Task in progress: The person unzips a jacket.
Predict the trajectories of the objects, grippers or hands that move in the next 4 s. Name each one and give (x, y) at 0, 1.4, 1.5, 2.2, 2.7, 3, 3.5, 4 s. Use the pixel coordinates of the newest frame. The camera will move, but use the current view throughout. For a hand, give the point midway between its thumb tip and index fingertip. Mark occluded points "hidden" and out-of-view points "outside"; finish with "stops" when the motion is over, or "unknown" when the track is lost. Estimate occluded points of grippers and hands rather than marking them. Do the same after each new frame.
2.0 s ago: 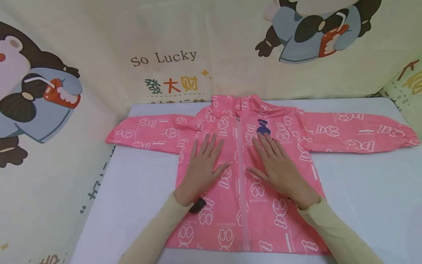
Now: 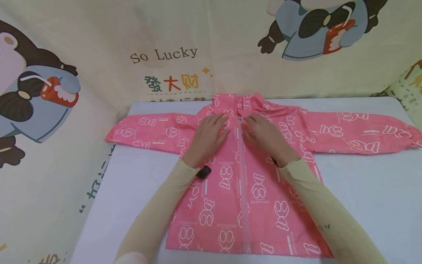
left hand: (229, 123) (233, 115) stops

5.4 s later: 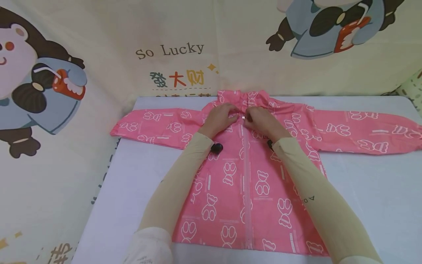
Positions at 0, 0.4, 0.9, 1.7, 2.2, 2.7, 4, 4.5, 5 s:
small metal zipper pull: (243, 117) (243, 120) (244, 123) (245, 129) (246, 133) (246, 138) (247, 149) (248, 155) (248, 158)
right hand: (248, 121) (248, 123) (249, 127) (250, 133) (251, 138) (251, 142) (251, 154) (252, 161) (252, 165)

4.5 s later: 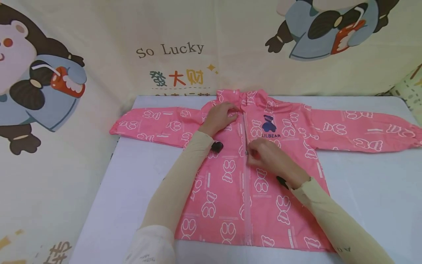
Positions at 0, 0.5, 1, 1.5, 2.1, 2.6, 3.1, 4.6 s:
small metal zipper pull: (247, 153) (247, 156) (248, 160) (248, 165) (248, 172) (248, 177) (248, 184) (248, 209)
right hand: (251, 158) (251, 163) (251, 167) (253, 171) (253, 178) (253, 183) (252, 190) (254, 215)

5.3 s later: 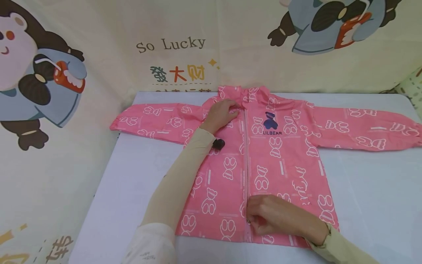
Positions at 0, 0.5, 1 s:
small metal zipper pull: (249, 221) (249, 230) (249, 233)
right hand: (255, 227) (258, 233) (258, 236)

